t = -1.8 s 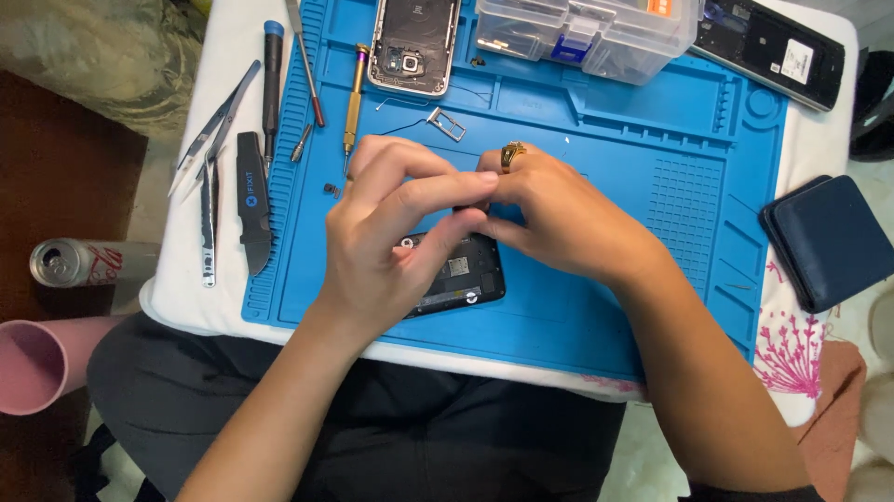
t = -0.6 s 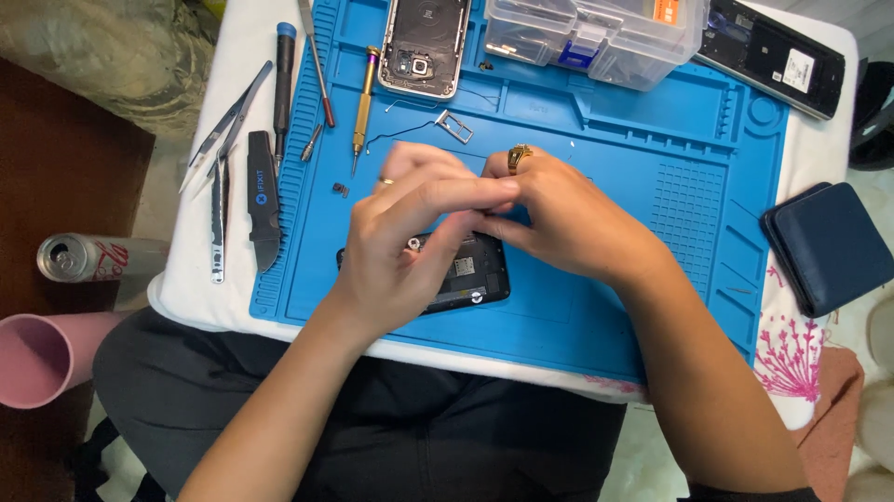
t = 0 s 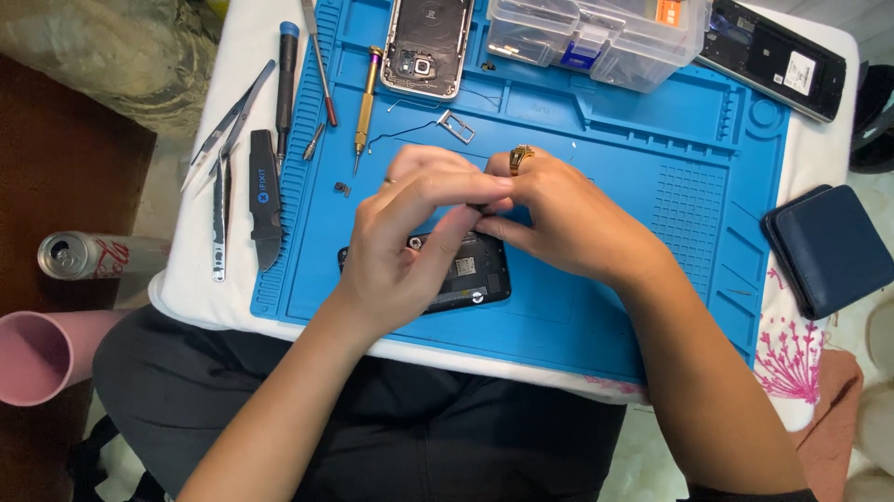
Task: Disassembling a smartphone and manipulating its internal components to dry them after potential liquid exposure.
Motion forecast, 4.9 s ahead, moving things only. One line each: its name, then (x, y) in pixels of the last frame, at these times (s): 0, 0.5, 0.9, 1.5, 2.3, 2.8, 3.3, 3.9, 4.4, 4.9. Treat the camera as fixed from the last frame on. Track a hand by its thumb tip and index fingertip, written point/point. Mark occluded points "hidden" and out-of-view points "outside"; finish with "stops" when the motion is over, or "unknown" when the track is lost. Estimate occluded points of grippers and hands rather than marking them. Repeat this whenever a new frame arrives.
black smartphone with back cover removed: (429, 276) (428, 275) (428, 276) (423, 276) (501, 163) (516, 213) (513, 239) (495, 247) stops
black precision screwdriver with silver rings: hidden hidden hidden (284, 145) (272, 138) (297, 154) (316, 164) (318, 169) (343, 185) (348, 189)
left hand: (474, 205)/(501, 191) (479, 211)/(505, 191) (492, 222)/(505, 191) (293, 140)/(233, 81) (273, 127)/(214, 83) (300, 143)/(249, 94) (322, 153)/(289, 104) (326, 157)/(282, 106) (358, 177)/(308, 129) (363, 185)/(314, 134)
right hand: (477, 221)/(488, 227) (472, 224)/(484, 226) (477, 222)/(493, 221) (432, 327)/(404, 229) (501, 186)/(510, 116) (523, 211)/(510, 137) (524, 299)/(542, 200) (426, 262)/(418, 212) (422, 236)/(430, 229) (422, 236)/(434, 231)

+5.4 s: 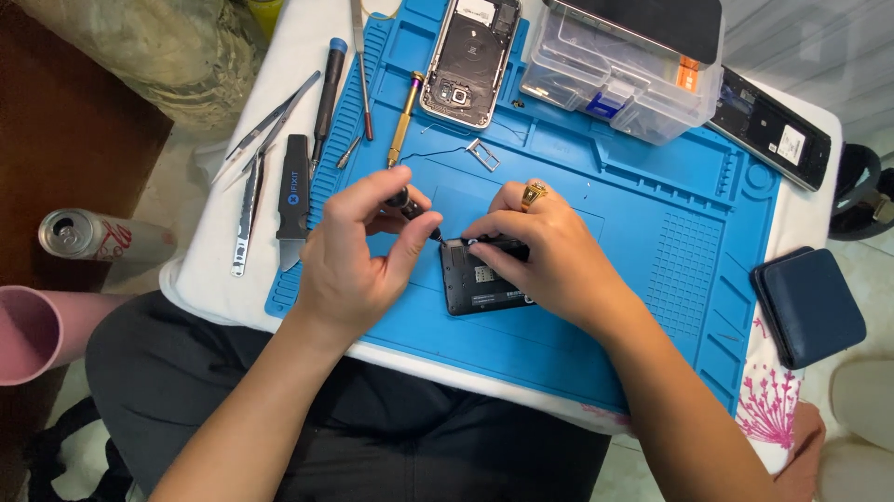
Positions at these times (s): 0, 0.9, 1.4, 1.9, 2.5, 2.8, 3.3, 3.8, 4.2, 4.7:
black precision screwdriver with silver rings: (412, 211) hidden hidden hidden (454, 221) (453, 221) (458, 222) (448, 217) (376, 171) (375, 168)
left hand: (431, 224)/(396, 175) (451, 239)/(465, 217) (468, 228)/(469, 204) (480, 238)/(482, 212) (471, 228)/(472, 200) (475, 230)/(472, 201) (455, 225)/(477, 205) (458, 225)/(465, 196) (379, 172)/(356, 113) (374, 168)/(362, 113)
right hand: (472, 252)/(465, 239) (469, 246)/(450, 240) (471, 243)/(469, 248) (471, 241)/(457, 242) (469, 238)/(464, 245) (468, 239)/(459, 242) (469, 240)/(475, 252) (468, 241)/(463, 246) (469, 244)/(437, 245) (473, 244)/(450, 253)

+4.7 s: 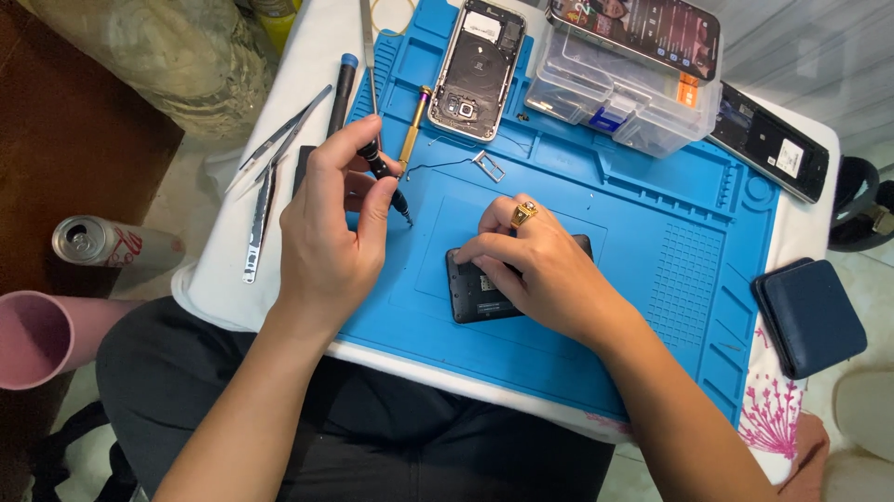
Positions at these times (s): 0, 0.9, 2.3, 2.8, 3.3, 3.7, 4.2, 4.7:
black precision screwdriver with silver rings: (386, 179) (415, 198) (421, 207) (433, 219) (442, 233) (439, 228) (444, 245) (446, 250)
left hand: (385, 178)/(374, 126) (415, 198)/(379, 146) (419, 207)/(389, 158) (440, 235)/(411, 182) (454, 249)/(437, 207) (452, 247)/(429, 204) (455, 268)/(438, 223) (459, 267)/(443, 234)
right hand: (479, 252)/(457, 261) (466, 255)/(477, 252) (466, 257)/(483, 259) (494, 252)/(487, 245) (496, 253)/(489, 245) (504, 241)/(493, 245) (499, 336)/(478, 243) (492, 307)/(487, 231)

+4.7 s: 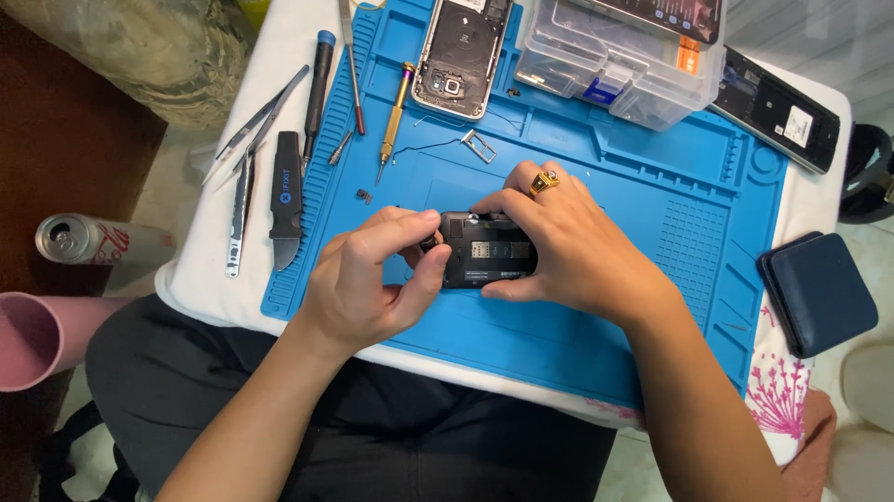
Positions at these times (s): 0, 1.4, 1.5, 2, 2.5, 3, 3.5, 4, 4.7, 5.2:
black precision screwdriver with silver rings: (430, 240) hidden hidden hidden hidden (358, 168) (351, 163) (365, 178) (398, 198) (398, 199)
left hand: (446, 258)/(426, 224) (461, 262)/(479, 258) (476, 271)/(469, 248) (470, 273)/(470, 249) (466, 275)/(473, 258) (370, 167)/(339, 107) (363, 159)/(335, 100) (374, 172)/(325, 108) (410, 200)/(366, 137) (412, 201)/(366, 139)
right hand: (485, 296)/(477, 218) (458, 288)/(463, 222) (455, 283)/(458, 217) (446, 281)/(460, 224) (454, 285)/(456, 219) (461, 300)/(448, 212) (461, 304)/(447, 217) (458, 257)/(451, 222) (458, 245)/(470, 241) (458, 245)/(475, 244)

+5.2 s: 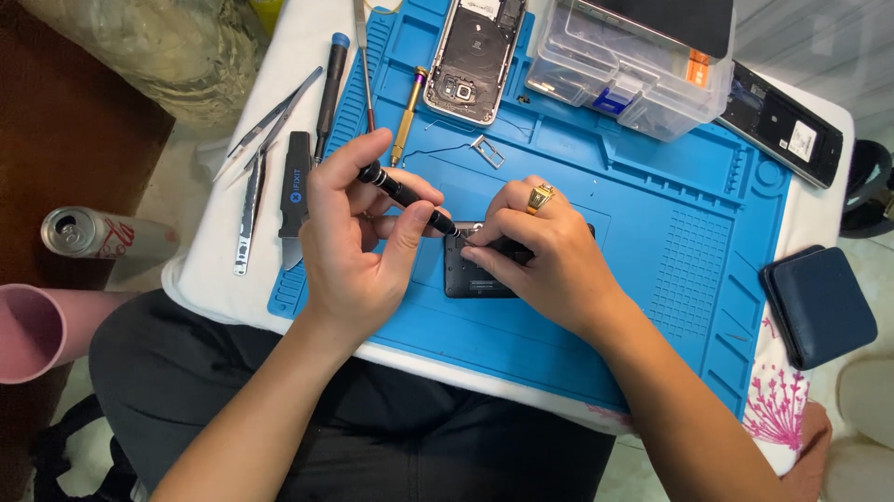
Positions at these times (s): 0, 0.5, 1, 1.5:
left hand: (426, 203)/(383, 141) (429, 211)/(387, 148) (430, 214)/(402, 155) (432, 223)/(412, 165)
right hand: (466, 248)/(483, 247) (466, 247)/(483, 246) (466, 249)/(481, 243) (476, 232)/(492, 233)

